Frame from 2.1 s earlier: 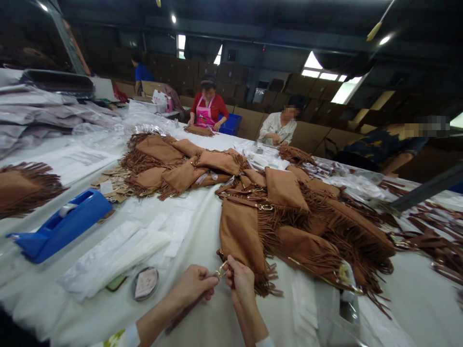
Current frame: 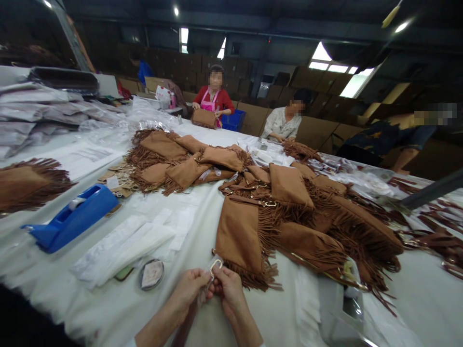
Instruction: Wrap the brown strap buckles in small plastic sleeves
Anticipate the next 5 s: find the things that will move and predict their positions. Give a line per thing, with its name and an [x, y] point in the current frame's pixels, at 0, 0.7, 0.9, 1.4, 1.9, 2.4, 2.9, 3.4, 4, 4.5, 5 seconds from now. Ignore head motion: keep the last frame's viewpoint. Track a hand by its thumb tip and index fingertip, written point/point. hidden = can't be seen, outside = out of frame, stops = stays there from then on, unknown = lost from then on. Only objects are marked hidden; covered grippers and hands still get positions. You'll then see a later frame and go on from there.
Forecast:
brown strap with metal buckle in a clear sleeve: [202, 295] [201, 294] [208, 279] [211, 277] [212, 278] [213, 280] [210, 284] [204, 288] [205, 291] [204, 292] [206, 288]
left hand: [214, 269]/[211, 280] [210, 271]/[206, 278] [210, 272]/[207, 277] [210, 276]/[208, 272] [209, 279]/[215, 284] [206, 291]/[216, 288] [214, 278]/[212, 288] [210, 286]/[206, 297] [209, 293]/[203, 303] [210, 289]/[207, 298] [210, 285]/[208, 296]
right hand: [213, 265]/[212, 275] [207, 270]/[208, 279] [207, 269]/[209, 278] [210, 270]/[214, 281] [211, 270]/[213, 283] [209, 265]/[213, 283] [216, 263]/[216, 279] [295, 289]/[287, 295] outside outside [224, 290]/[225, 304]

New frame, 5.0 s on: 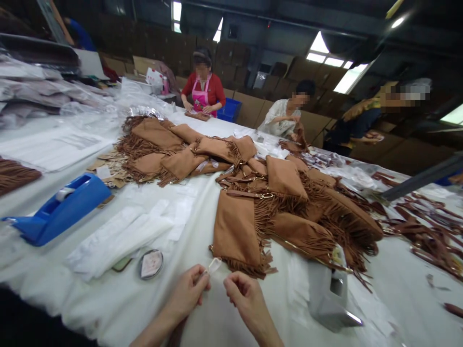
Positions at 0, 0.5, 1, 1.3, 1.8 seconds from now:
left hand: [211, 272]/[208, 282] [210, 272]/[210, 281] [210, 269]/[212, 278] [210, 268]/[207, 271] [210, 271]/[212, 275]
right hand: [225, 277]/[226, 289] [211, 267]/[216, 284] [212, 267]/[214, 279] [211, 267]/[216, 282] [212, 273]/[212, 282]

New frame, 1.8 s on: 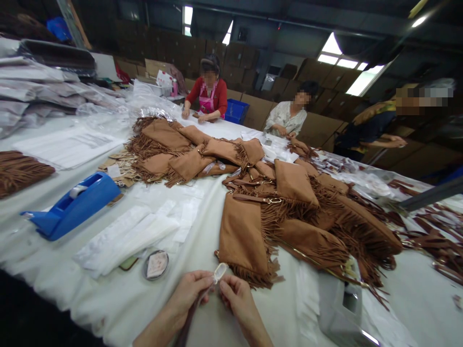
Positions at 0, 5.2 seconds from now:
brown strap with metal buckle in a clear sleeve: [208, 287] outside
brown fringed pouch: [243, 235] [249, 252]
left hand: [216, 277]/[218, 281] [227, 282]/[228, 286]
right hand: [218, 279]/[217, 289] [244, 292]/[236, 296]

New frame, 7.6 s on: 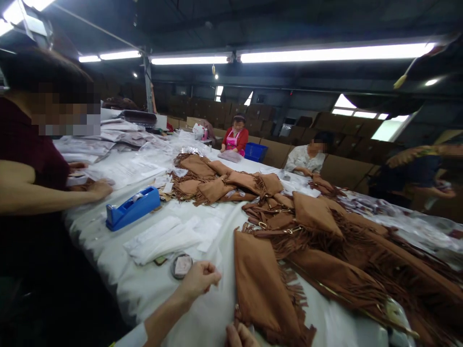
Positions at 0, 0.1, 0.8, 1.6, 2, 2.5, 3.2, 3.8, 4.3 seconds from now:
brown fringed pouch: hidden hidden [261, 283] [261, 284] [261, 283] [260, 284] [258, 290] [258, 292] [257, 294]
small clear plastic sleeve: [216, 289] [217, 308] [218, 314] outside outside outside outside outside outside
left hand: [219, 273]/[216, 277] [217, 296]/[213, 296] [220, 311]/[214, 326] outside outside [230, 342]/outside outside [240, 343]/outside [238, 320]/[233, 336]

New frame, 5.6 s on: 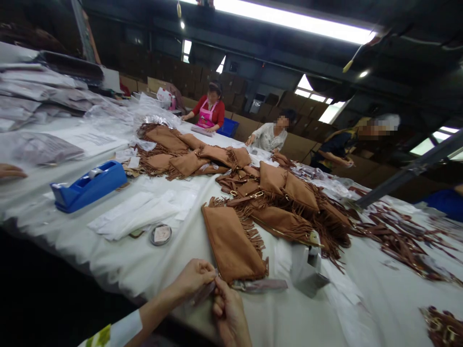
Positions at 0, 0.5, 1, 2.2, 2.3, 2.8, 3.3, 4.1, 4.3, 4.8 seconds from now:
brown strap with metal buckle in a clear sleeve: [260, 285] [260, 285] [260, 285] [265, 281] [267, 278] [264, 290] stops
small clear plastic sleeve: [208, 288] [210, 279] [214, 278] [216, 280] [217, 282] [216, 287] [214, 285] [216, 285] [215, 286] [215, 290]
left hand: [219, 270]/[213, 279] [214, 271]/[209, 277] [203, 290]/[218, 279] [218, 279]/[210, 288] [218, 281]/[210, 291] [219, 285]/[208, 298] [215, 284]/[207, 296] [215, 287]/[213, 298] [214, 289]/[213, 300] [215, 286]/[210, 300]
right hand: [218, 276]/[217, 286] [215, 273]/[214, 285] [214, 275]/[213, 286] [240, 273]/[243, 285] [248, 274]/[250, 287] [323, 268]/[319, 277] [321, 285]/[315, 296] [219, 281]/[217, 298] [218, 281]/[220, 301] [217, 282]/[217, 304]

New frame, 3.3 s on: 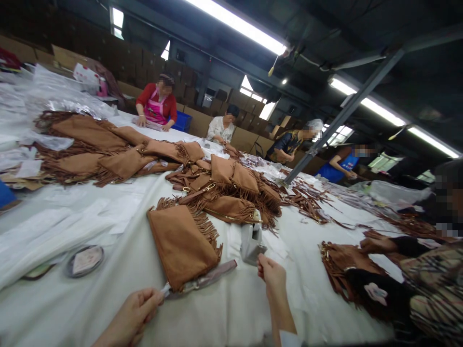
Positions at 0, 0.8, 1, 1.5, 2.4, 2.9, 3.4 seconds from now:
left hand: [164, 288]/[157, 305] [165, 292]/[164, 303] [164, 294]/[164, 305] [164, 291]/[160, 307] [161, 290]/[163, 294] [162, 296]/[158, 302] [162, 287]/[160, 293]
right hand: [260, 250]/[257, 260] [168, 284]/[168, 301] [169, 284]/[171, 303] [166, 285]/[169, 307] [163, 292]/[167, 302] [165, 292]/[166, 298] [172, 301]/[170, 297]

